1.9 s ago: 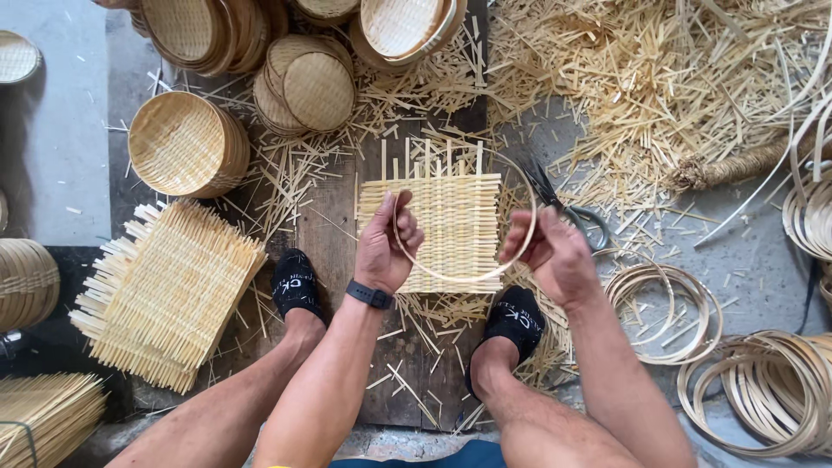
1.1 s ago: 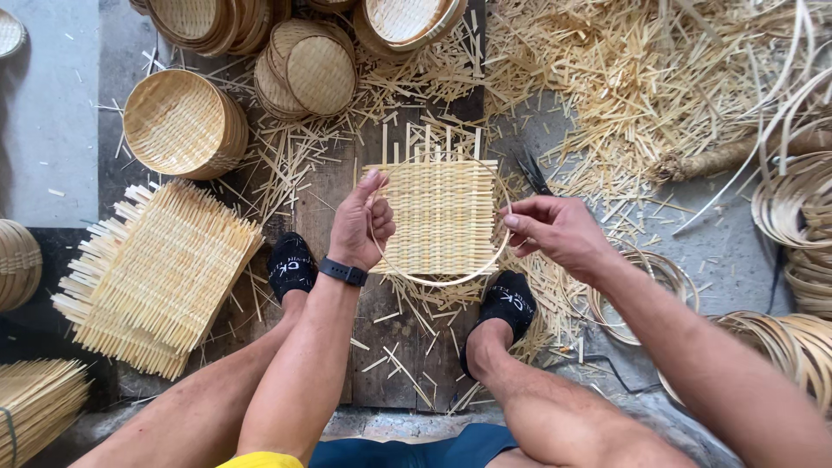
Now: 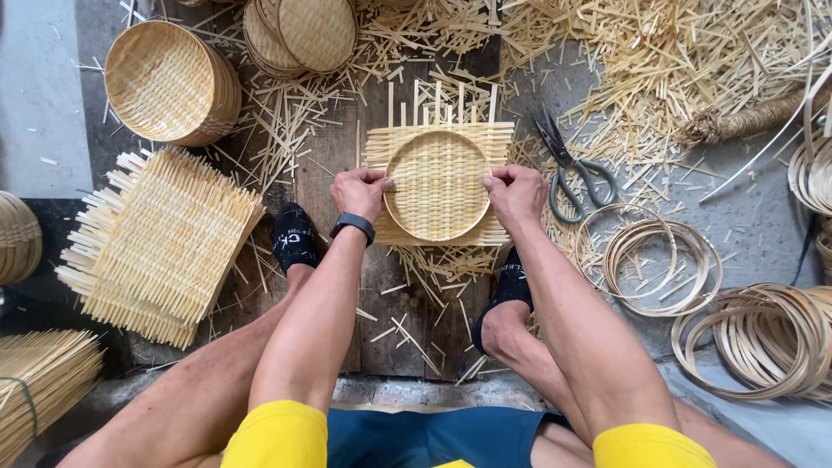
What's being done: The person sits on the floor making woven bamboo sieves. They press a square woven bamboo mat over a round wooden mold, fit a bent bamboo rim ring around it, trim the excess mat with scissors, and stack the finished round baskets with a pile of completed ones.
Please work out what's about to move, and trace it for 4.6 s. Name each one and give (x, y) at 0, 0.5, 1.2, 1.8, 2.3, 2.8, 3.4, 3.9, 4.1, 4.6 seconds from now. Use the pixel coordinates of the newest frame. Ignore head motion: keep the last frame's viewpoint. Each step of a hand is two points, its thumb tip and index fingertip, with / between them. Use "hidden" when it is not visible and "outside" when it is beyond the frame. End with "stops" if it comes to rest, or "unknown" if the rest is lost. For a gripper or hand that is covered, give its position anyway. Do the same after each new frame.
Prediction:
bamboo rim ring: (438, 186) (436, 187) (439, 186) (446, 180) (440, 173) (441, 175) (447, 171) (445, 158) (440, 160) (448, 165)
woven bamboo mat: (438, 186) (438, 186) (438, 186) (456, 175) (441, 179) (442, 177) (445, 172) (442, 162) (438, 164) (446, 168)
large metal scissors: (568, 164) (568, 164) (568, 164) (568, 164) (568, 164) (568, 164) (575, 156) (571, 157) (562, 194) (520, 192)
left hand: (389, 180)/(382, 171) (388, 179)/(379, 170) (392, 177)/(384, 169) (439, 126)/(438, 122) (438, 109)/(438, 112) (448, 143)/(428, 118) (453, 226)/(469, 209) (468, 188)/(459, 126) (467, 173)/(446, 118) (484, 173)/(430, 131)
right hand: (489, 180)/(492, 175) (485, 177)/(489, 172) (480, 174)/(486, 167) (422, 222)/(417, 170) (448, 118)/(448, 122) (517, 86)/(508, 101) (569, 199)/(577, 191) (565, 192)/(586, 176) (549, 214)/(566, 211) (517, 217)/(548, 207)

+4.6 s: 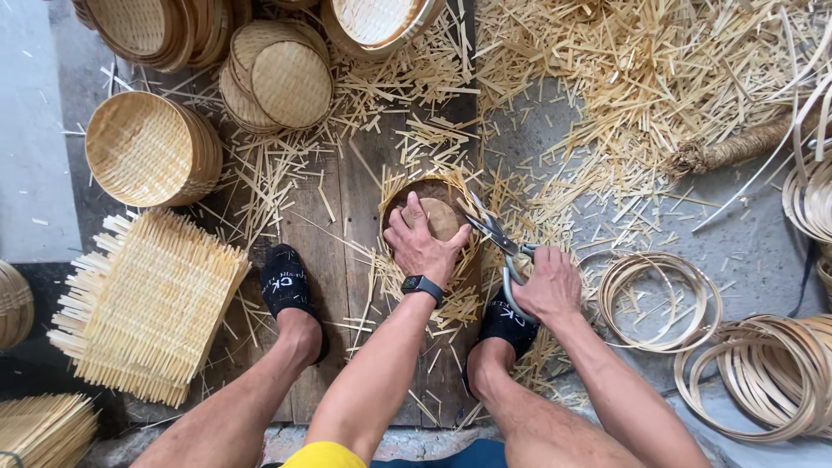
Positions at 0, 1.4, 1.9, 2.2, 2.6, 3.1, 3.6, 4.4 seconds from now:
bamboo rim ring: (429, 224) (431, 241) (426, 247) stops
woven bamboo mat: (429, 224) (431, 241) (426, 247) stops
round wooden mold: (433, 222) (435, 239) (431, 245) stops
large metal scissors: (506, 247) (494, 224) (497, 228) (504, 231) (496, 225) (491, 224) (483, 224) (492, 219)
left hand: (467, 229)/(408, 192) (458, 262)/(436, 201) (438, 280)/(450, 217) (458, 270)/(429, 207) (449, 272)/(439, 213) (446, 280)/(433, 212) (446, 269)/(426, 210) (425, 287)/(442, 226)
right hand: (505, 271)/(536, 258) (514, 238)/(534, 223) (501, 248)/(527, 222) (520, 233)/(534, 231) (520, 232)/(531, 225) (522, 226)/(528, 228) (502, 246)/(522, 221) (520, 223)/(529, 224)

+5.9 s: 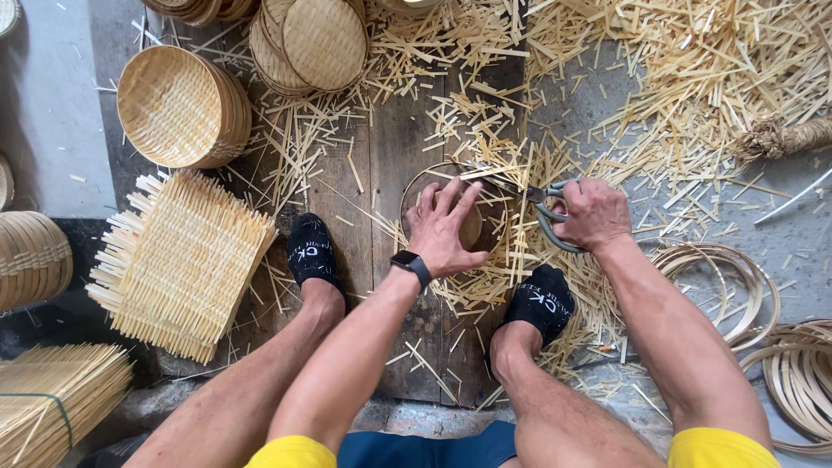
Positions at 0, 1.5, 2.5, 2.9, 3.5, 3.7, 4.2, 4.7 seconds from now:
bamboo rim ring: (454, 214) (482, 231) (483, 227) (481, 224) (489, 212) (500, 203) (448, 210) (436, 194)
woven bamboo mat: (454, 214) (482, 231) (483, 227) (481, 224) (489, 212) (500, 203) (448, 210) (436, 194)
round wooden mold: (455, 218) (472, 237) (474, 223) (475, 222) (502, 220) (509, 217) (550, 224) (569, 226)
large metal scissors: (536, 196) (616, 171) stops
left hand: (470, 260)/(482, 194) (493, 170)/(479, 167) (435, 202)/(430, 203) (454, 242)/(453, 237) (480, 234)/(465, 203) (482, 216)/(477, 193) (384, 190)/(397, 191) (395, 226)/(376, 204)
right hand: (553, 202)/(570, 194) (512, 213)/(518, 215) (521, 233)/(528, 222) (507, 251)/(507, 256) (493, 250)/(522, 210) (484, 242)/(519, 210) (588, 245)/(562, 219) (607, 252)/(585, 223)

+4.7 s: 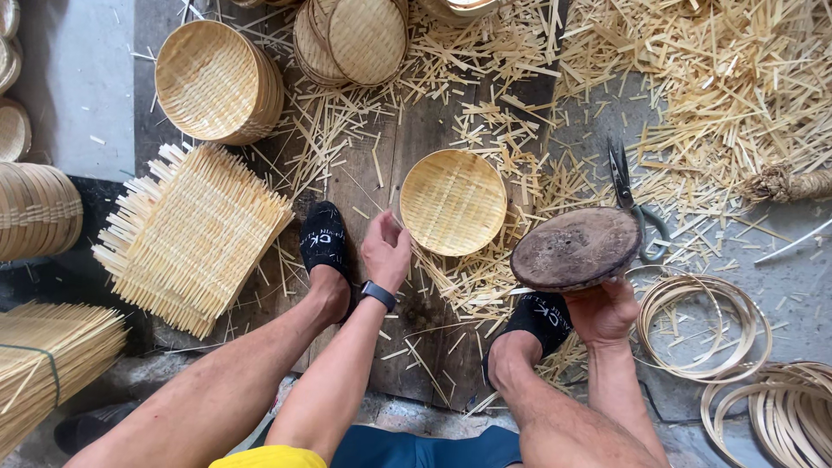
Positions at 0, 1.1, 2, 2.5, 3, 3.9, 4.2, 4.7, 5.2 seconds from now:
bamboo rim ring: (452, 203) (189, 54) (184, 48) (186, 70) stops
woven bamboo mat: (452, 203) (189, 54) (184, 48) (186, 70) stops
round wooden mold: (575, 250) (572, 245) (559, 236) (489, 180) (490, 192) hidden hidden hidden hidden
woven bamboo mat: (208, 231) (208, 231) (208, 231) (196, 204) (110, 216) (485, 208) (484, 213) stops
bamboo rim ring: hidden hidden hidden (674, 311) (674, 311) (674, 311) (674, 311) (691, 354) (770, 298)
left hand: (406, 229)/(390, 205) (232, 114)/(237, 106) (234, 108)/(226, 83) (267, 233)/(223, 207) (150, 171)/(152, 171) (432, 199)/(423, 192) (431, 204)/(413, 188) (397, 203)/(355, 177) (513, 233)/(512, 211)
right hand: (610, 278)/(591, 248) (598, 261)/(586, 234) (586, 250)/(571, 215) (512, 211)/(502, 190) (527, 227)/(520, 240) (535, 226)/(541, 219) (534, 230)/(540, 222) (671, 303)/(699, 304) (747, 299)/(752, 293)

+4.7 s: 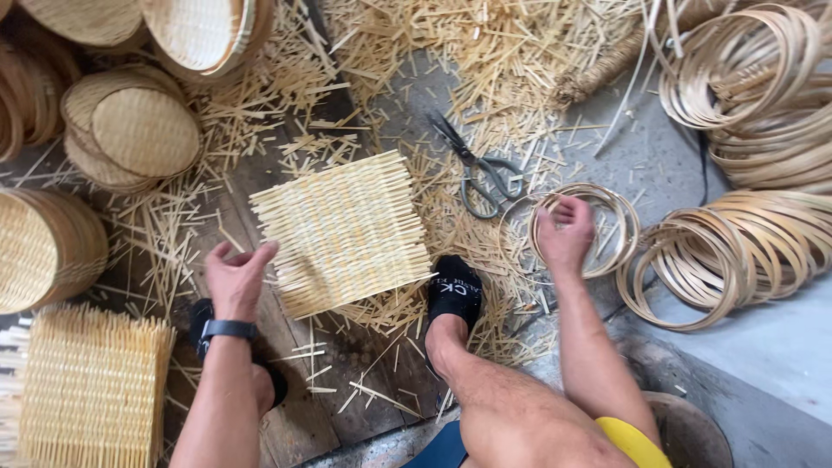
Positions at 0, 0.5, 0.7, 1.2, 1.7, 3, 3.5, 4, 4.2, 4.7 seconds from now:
bamboo rim ring: (553, 243) (557, 173) (439, 138) outside outside (273, 254) (336, 229) (343, 237) stops
left hand: (274, 247)/(227, 244) (363, 223)/(351, 206) (471, 203)/(466, 165) (336, 232)/(373, 229) (256, 183)/(316, 239) (233, 220)/(250, 220) (304, 227)/(298, 222) (303, 231)/(295, 227) stops
right hand: (539, 209)/(559, 199) (573, 178)/(574, 172) (486, 182)/(487, 170) (377, 250)/(359, 231) (304, 246)/(290, 238) (389, 193)/(387, 180) (404, 198)/(408, 186) (400, 202)/(403, 192) stops

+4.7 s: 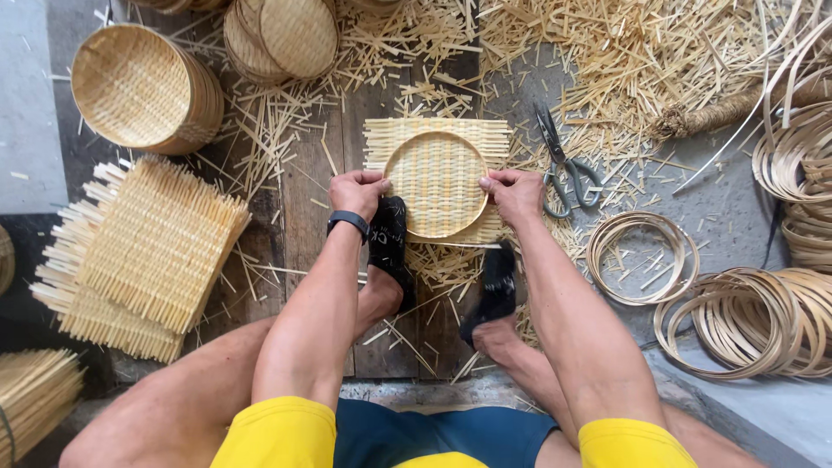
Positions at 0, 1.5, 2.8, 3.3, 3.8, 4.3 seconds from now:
large metal scissors: (560, 160) (560, 160) (561, 149) (556, 171) (497, 190) (489, 179)
bamboo rim ring: (435, 185) (437, 178) (422, 196) (421, 191) (431, 184) (435, 188)
left hand: (387, 183)/(380, 175) (435, 129)/(434, 128) (393, 247)/(407, 225) (455, 202)/(426, 155) (467, 210)/(440, 154) (459, 216)/(455, 166)
right hand: (481, 182)/(490, 173) (445, 138)/(448, 117) (554, 188)/(575, 170) (544, 198)/(558, 188) (503, 208)/(526, 189) (507, 191)/(528, 180)

